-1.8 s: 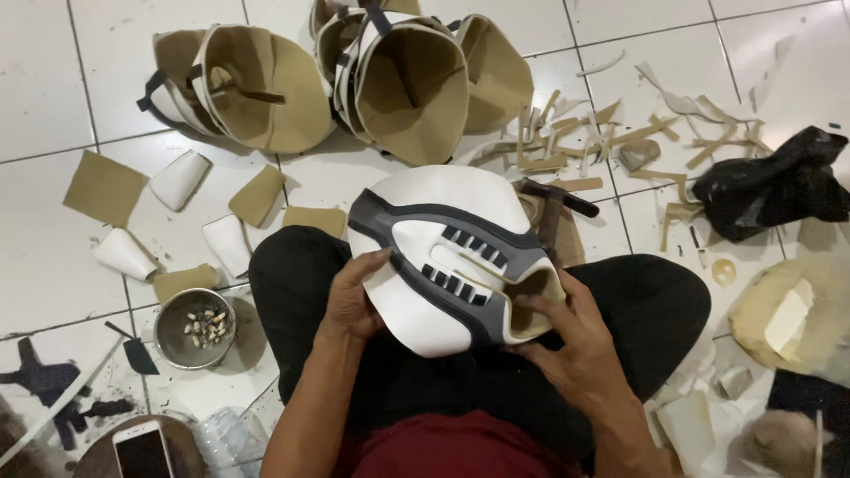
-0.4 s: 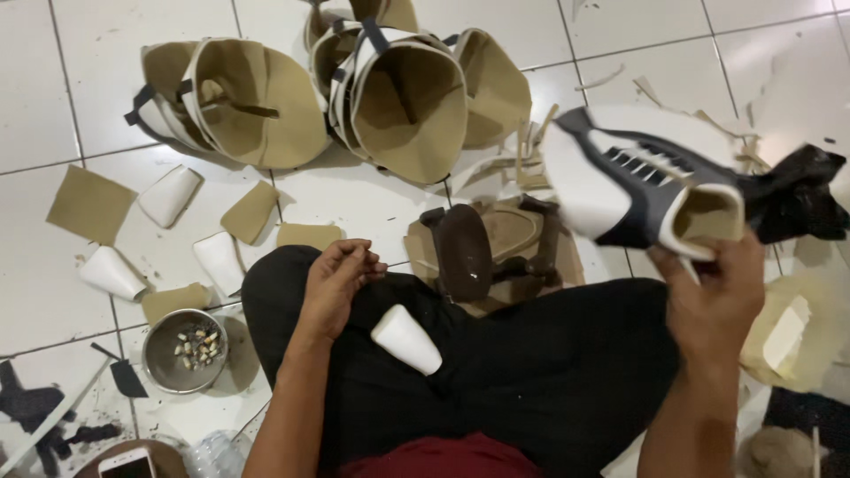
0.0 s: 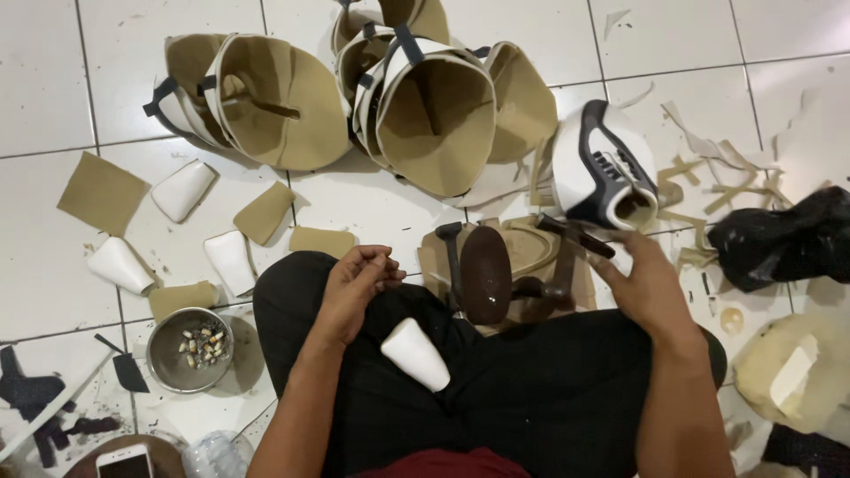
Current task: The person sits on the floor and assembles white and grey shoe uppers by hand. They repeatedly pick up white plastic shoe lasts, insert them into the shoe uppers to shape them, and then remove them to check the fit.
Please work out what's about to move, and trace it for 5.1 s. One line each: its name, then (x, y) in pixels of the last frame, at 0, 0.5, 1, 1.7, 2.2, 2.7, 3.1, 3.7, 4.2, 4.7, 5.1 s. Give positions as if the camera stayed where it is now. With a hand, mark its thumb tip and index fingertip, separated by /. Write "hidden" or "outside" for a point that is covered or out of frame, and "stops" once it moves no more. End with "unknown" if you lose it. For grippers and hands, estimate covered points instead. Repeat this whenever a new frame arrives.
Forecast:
white and grey shoe upper: (521, 102) (521, 102) (521, 102) (521, 102) (512, 92) (520, 99) (511, 74) (624, 130) (554, 267) (664, 294) (655, 309)
stack of nested shoe uppers: (428, 113) (428, 113) (428, 113) (418, 117) (415, 128) (409, 125) (409, 130) (442, 146) stops
left hand: (383, 264)/(388, 258) (379, 239)/(384, 234) (392, 162)/(366, 145) (367, 157)/(367, 160) (370, 164)/(371, 166) (367, 162)/(374, 165) (368, 165)/(372, 171) (374, 185)/(368, 179) (474, 317)/(471, 266) (414, 334)/(397, 300) (422, 367)/(412, 346)
right hand: (592, 264)/(611, 240) (587, 267)/(593, 260) (578, 264)/(582, 257) (522, 200)/(528, 171) (494, 160)/(503, 146) (498, 171)/(501, 171) (537, 116)/(546, 111) (732, 158)/(726, 134) (614, 323)/(627, 269) (707, 335)/(733, 292) (710, 326)/(720, 278)

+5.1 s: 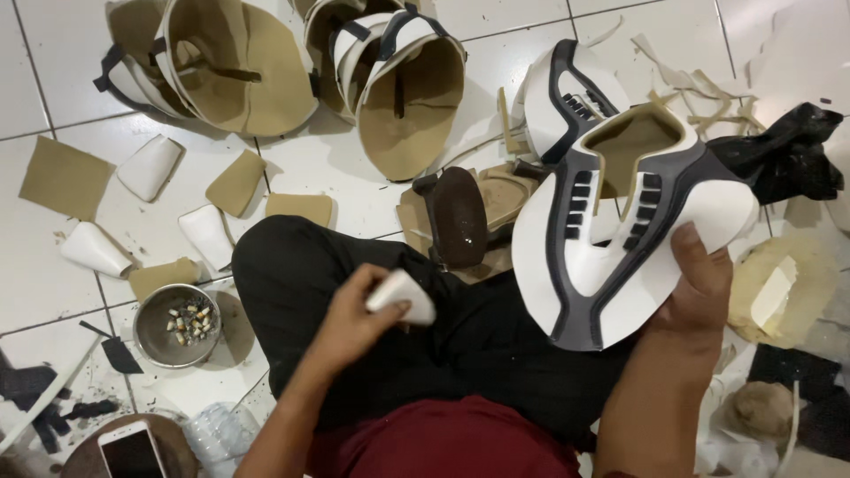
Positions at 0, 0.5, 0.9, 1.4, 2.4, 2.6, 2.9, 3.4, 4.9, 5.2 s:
white and grey shoe upper: (627, 223) (583, 209) (568, 198) (455, 124) stops
white padded shoe tongue piece: (401, 297) (408, 241) (425, 233) (477, 254) (464, 290) (464, 289) (463, 297) (466, 300) (461, 250) (463, 240)
left hand: (408, 313)/(396, 295) (389, 236)/(383, 216) (415, 227)/(398, 199) (483, 255)/(460, 214) (477, 280)/(471, 268) (471, 269)/(466, 270) (458, 261)/(467, 262) (470, 261)/(469, 267) (460, 254)/(450, 255) (472, 256)/(457, 252)
right hand: (681, 234)/(691, 188) (627, 204)/(633, 179) (584, 197)/(597, 176) (482, 280)/(480, 252) (480, 271)/(479, 281) (477, 273)/(478, 284) (484, 269)/(480, 282) (487, 257)/(479, 280) (476, 252)/(466, 256) (461, 252)/(459, 254)

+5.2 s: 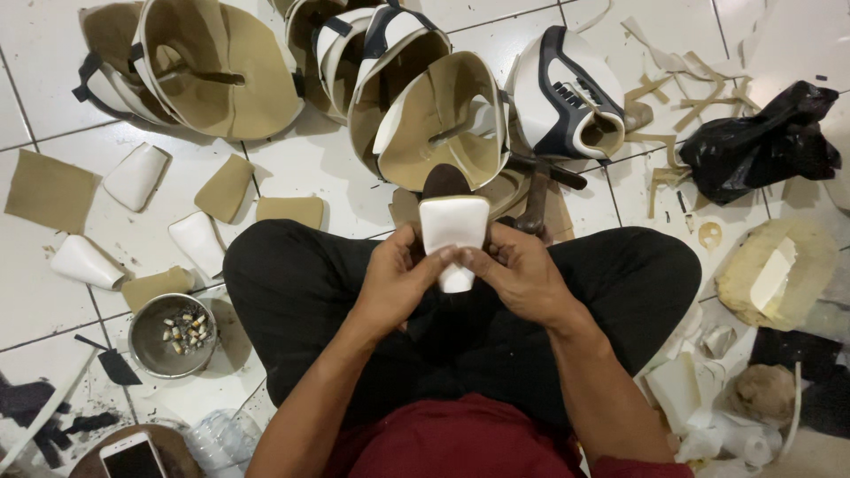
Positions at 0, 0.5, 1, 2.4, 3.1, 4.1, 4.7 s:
white and grey shoe upper: (442, 121) (442, 121) (442, 121) (442, 121) (442, 121) (565, 98) (676, 143)
white padded shoe tongue piece: (454, 239) (449, 238) (445, 240) (452, 213) (434, 181) (439, 182) (447, 187)
left hand: (463, 255)/(448, 251) (454, 255)/(442, 255) (452, 273)/(443, 256) (448, 247)/(429, 244) (448, 208)/(409, 191) (459, 230)/(449, 210) (450, 233)/(440, 197)
right hand: (451, 252)/(449, 254) (449, 269)/(448, 261) (449, 270)/(447, 262) (459, 259)/(465, 235) (499, 180)/(504, 170) (625, 148)/(636, 126) (768, 222)/(786, 202)

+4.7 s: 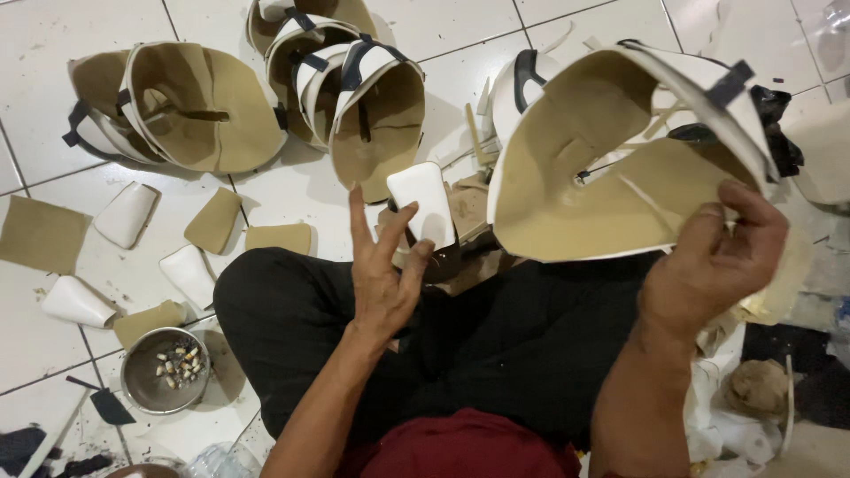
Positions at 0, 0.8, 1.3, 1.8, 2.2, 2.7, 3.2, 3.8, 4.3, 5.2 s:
white and grey shoe upper: (624, 153) (357, 172) (449, 259) (448, 224) (437, 216) (435, 210) (437, 212) (440, 229) (433, 210) (451, 227)
white padded shoe tongue piece: (422, 206) (442, 238) (442, 238) (442, 238) hidden hidden hidden hidden hidden hidden
left hand: (427, 250)/(415, 216) (396, 291)/(372, 248) (397, 341)/(394, 289) (408, 298)/(399, 267) (406, 267)/(398, 240) (402, 254)/(393, 227) (402, 262)/(396, 235) (403, 282)/(399, 247) (393, 244)/(388, 221) (409, 263)/(411, 242)
right hand: (720, 220)/(732, 200) (563, 250)/(551, 200) (516, 322)/(515, 273) (501, 267)/(499, 235) (479, 237)/(478, 204) (471, 225)/(471, 190) (476, 227)/(470, 190) (488, 244)/(477, 202) (473, 222)/(468, 183) (496, 247)/(492, 195)

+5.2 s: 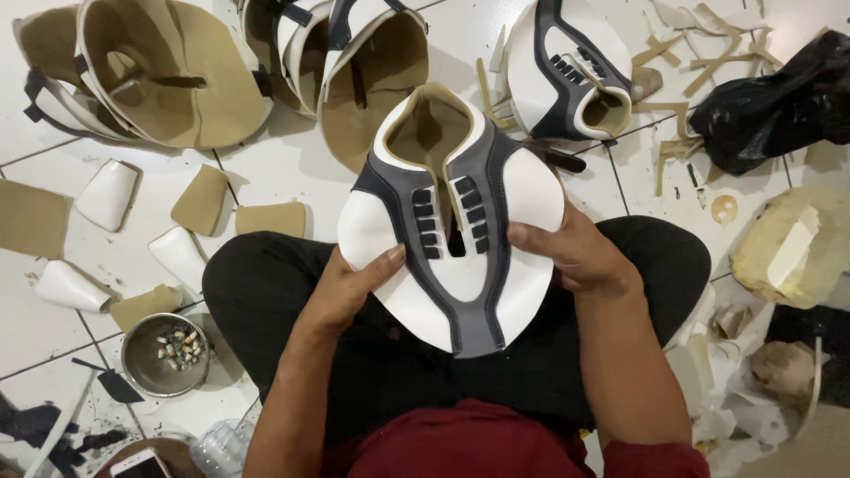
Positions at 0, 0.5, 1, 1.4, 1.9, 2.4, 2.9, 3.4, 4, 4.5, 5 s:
white and grey shoe upper: (452, 223) (444, 214) (463, 164) (602, 123) (590, 131) (567, 142) (562, 148) (554, 148) (454, 225) (446, 213) (443, 206)
white padded shoe tongue piece: hidden hidden hidden (423, 196) (422, 199) (421, 209) (421, 209) (423, 211) (446, 234) stops
left hand: (405, 261)/(409, 234) (397, 252)/(397, 222) (411, 246)/(420, 210) (441, 260)/(424, 212) (427, 251)/(414, 207) (439, 261)/(417, 212) (437, 263)/(418, 220) (451, 285)/(415, 226) (422, 315)/(409, 261) (412, 281)/(400, 237) (405, 264)/(398, 229)
right hand: (503, 246)/(501, 182) (488, 243)/(492, 173) (512, 165)/(505, 130) (612, 160)/(598, 74) (595, 185)/(593, 101) (575, 200)/(577, 120) (569, 206)/(577, 132) (568, 209)/(581, 143) (511, 275)/(508, 217) (488, 256)/(493, 183) (475, 246)/(487, 168)

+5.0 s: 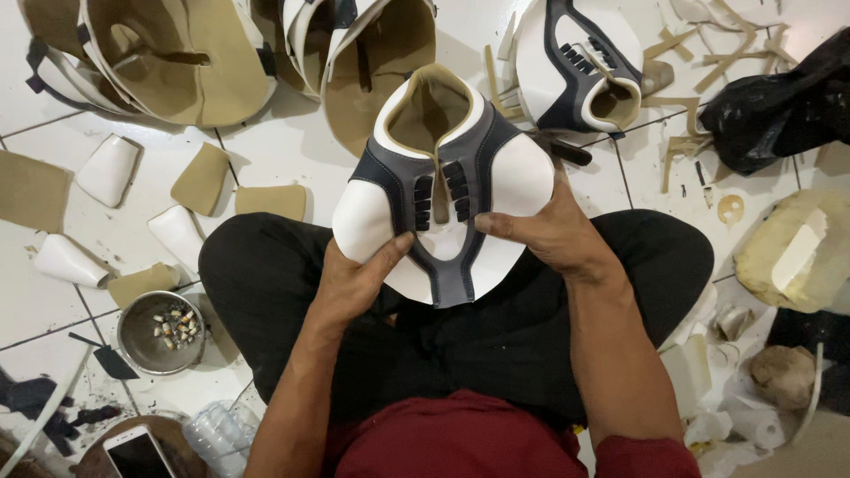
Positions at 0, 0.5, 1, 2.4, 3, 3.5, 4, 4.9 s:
white padded shoe tongue piece: (442, 212) (442, 212) (442, 212) (442, 212) (442, 212) (430, 189) (436, 187) (398, 187)
left hand: (403, 248)/(397, 212) (403, 239)/(400, 209) (409, 240)/(414, 224) (404, 229)/(399, 213) (409, 233)/(398, 212) (409, 230)/(345, 198) (447, 221)/(354, 164) (400, 238)/(365, 215)
right hand: (474, 231)/(489, 152) (468, 229)/(480, 153) (469, 234)/(480, 148) (466, 223)/(480, 156) (465, 215)/(481, 164) (466, 213)/(483, 176) (465, 210)/(476, 163) (561, 192)/(572, 174)

